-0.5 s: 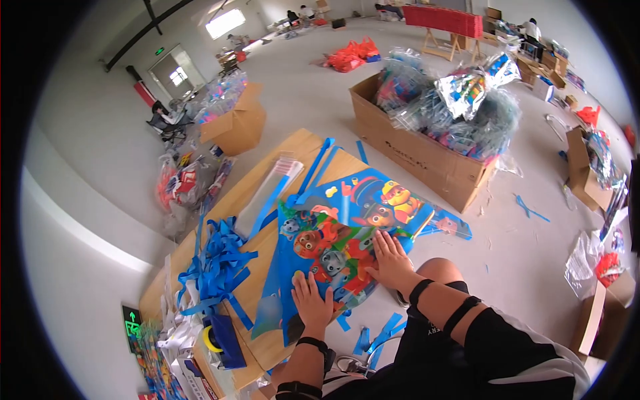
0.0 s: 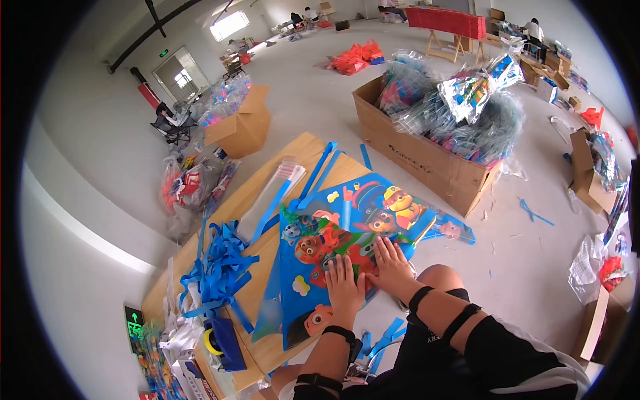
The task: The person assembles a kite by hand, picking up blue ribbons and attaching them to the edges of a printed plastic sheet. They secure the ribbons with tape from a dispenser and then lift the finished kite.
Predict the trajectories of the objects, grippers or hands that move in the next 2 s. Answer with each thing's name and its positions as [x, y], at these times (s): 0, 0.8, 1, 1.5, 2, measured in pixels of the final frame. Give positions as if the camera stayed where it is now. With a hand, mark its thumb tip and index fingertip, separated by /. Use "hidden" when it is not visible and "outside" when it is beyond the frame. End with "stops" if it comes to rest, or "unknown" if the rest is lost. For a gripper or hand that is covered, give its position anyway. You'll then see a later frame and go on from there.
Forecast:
blue ribbon strip: hidden [405, 249] [406, 251] [416, 247] [427, 223]
right hand: [368, 274]/[378, 243] [406, 260]/[412, 257] [403, 265]/[406, 263] [417, 260]/[426, 258] [449, 216]/[444, 208]

